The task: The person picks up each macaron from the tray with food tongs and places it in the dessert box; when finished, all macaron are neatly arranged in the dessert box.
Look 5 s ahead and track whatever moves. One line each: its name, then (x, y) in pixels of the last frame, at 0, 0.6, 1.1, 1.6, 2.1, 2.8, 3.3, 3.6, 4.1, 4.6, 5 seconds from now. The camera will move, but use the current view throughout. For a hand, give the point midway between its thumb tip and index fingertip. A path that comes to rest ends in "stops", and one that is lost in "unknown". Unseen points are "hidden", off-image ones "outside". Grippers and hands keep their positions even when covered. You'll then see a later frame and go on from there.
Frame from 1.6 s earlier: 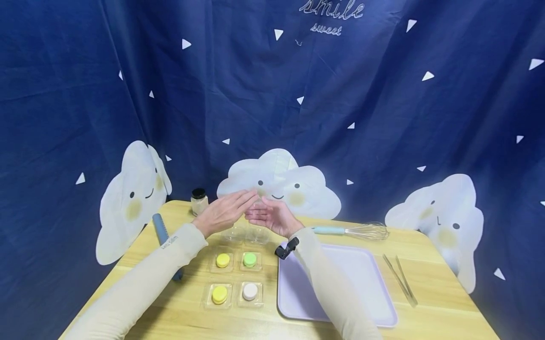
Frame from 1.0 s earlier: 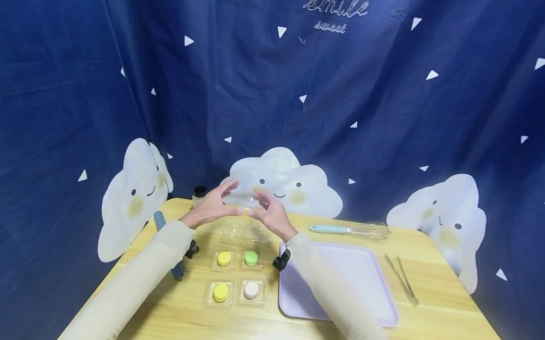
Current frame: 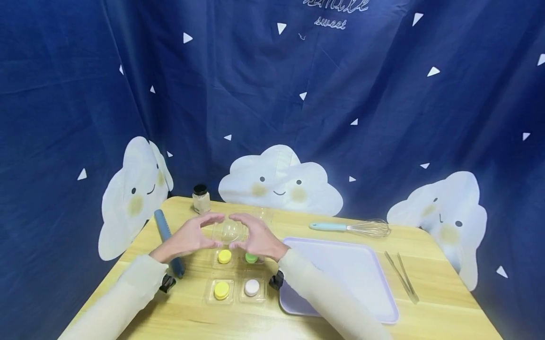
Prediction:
clear plastic dome lid: (229, 231) (224, 251) stops
left hand: (222, 231) (218, 252) (217, 254) (218, 255) (219, 255) (216, 255) (216, 254) (217, 250) (220, 222) (230, 193) (245, 177)
right hand: (227, 232) (225, 251) (223, 254) (224, 256) (224, 257) (222, 255) (222, 255) (223, 251) (225, 223) (242, 193) (260, 178)

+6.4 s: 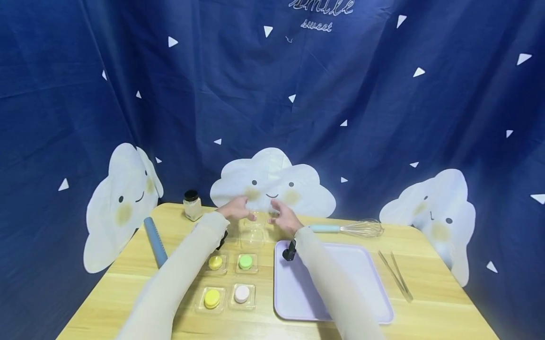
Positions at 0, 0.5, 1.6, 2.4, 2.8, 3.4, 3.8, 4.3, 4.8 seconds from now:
clear plastic dome lid: (259, 219) (261, 218) (262, 210) (251, 197) (249, 205) (247, 201) (249, 211) (252, 220) (249, 241)
left hand: (251, 210) (254, 215) (256, 206) (246, 198) (246, 208) (237, 200) (243, 210) (247, 220) (244, 243)
right hand: (268, 211) (265, 216) (264, 210) (260, 204) (259, 209) (251, 209) (254, 208) (254, 220) (252, 243)

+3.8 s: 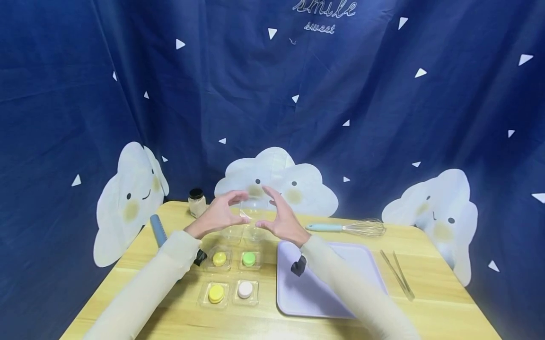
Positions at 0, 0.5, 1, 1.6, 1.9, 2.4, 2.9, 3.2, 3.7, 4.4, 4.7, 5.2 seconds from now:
clear plastic dome lid: (253, 208) (256, 218) (253, 237) (251, 253) stops
left hand: (247, 208) (251, 218) (248, 240) (245, 255) (246, 256) (247, 256) (246, 257) (246, 256) (244, 257) (242, 229) (235, 216) (226, 203)
right hand: (257, 205) (257, 218) (255, 240) (253, 255) (252, 256) (253, 255) (252, 256) (252, 257) (253, 256) (249, 233) (242, 216) (236, 201)

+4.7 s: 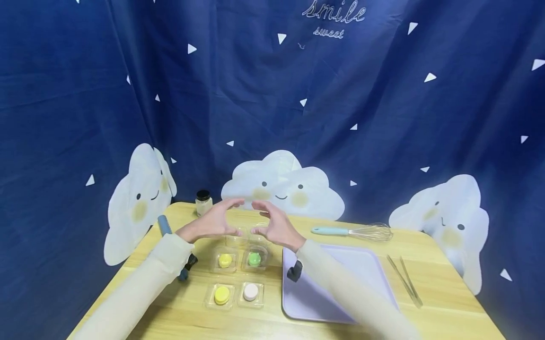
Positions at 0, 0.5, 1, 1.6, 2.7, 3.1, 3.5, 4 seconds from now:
clear plastic dome lid: (235, 237) (235, 237) (235, 237) (239, 229) (240, 228) (238, 217) (237, 205) (238, 212)
left hand: (242, 217) (234, 205) (235, 219) (235, 232) (235, 231) (236, 213) (236, 206) (235, 215)
right hand: (249, 217) (243, 203) (239, 216) (237, 230) (237, 228) (242, 221) (249, 206) (244, 219)

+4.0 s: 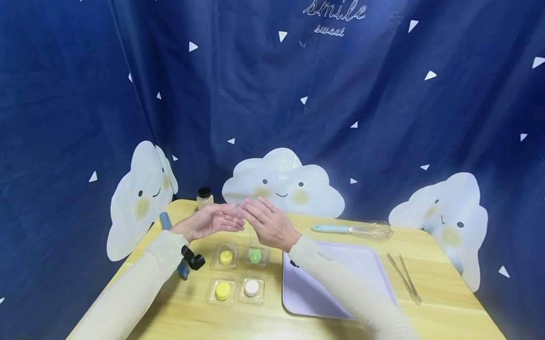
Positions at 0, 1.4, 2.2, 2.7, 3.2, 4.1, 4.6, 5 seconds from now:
clear plastic dome lid: (239, 209) (232, 254) (223, 284) (222, 287) (220, 288) stops
left hand: (236, 212) (232, 253) (221, 286) (220, 287) (215, 288) (212, 288) (214, 286) (216, 259)
right hand: (244, 216) (236, 254) (226, 288) (223, 289) (220, 290) (219, 290) (221, 288) (222, 257)

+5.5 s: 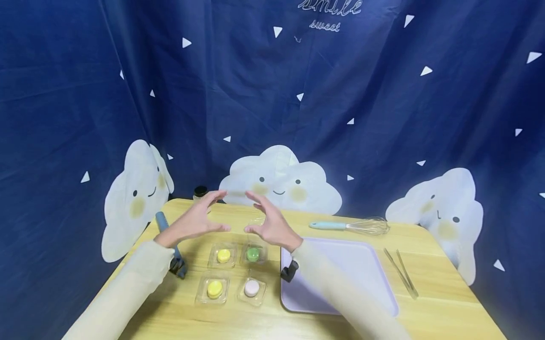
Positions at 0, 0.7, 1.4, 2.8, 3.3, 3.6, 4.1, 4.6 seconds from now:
clear plastic dome lid: (258, 230) (258, 230) (260, 228) (265, 215) (265, 197) (261, 204) (260, 207) (262, 202)
left hand: (226, 209) (248, 207) (253, 224) (256, 208) (255, 200) (256, 206) (255, 211) (251, 204)
right hand: (242, 212) (269, 208) (265, 227) (266, 215) (274, 199) (269, 210) (266, 213) (261, 209)

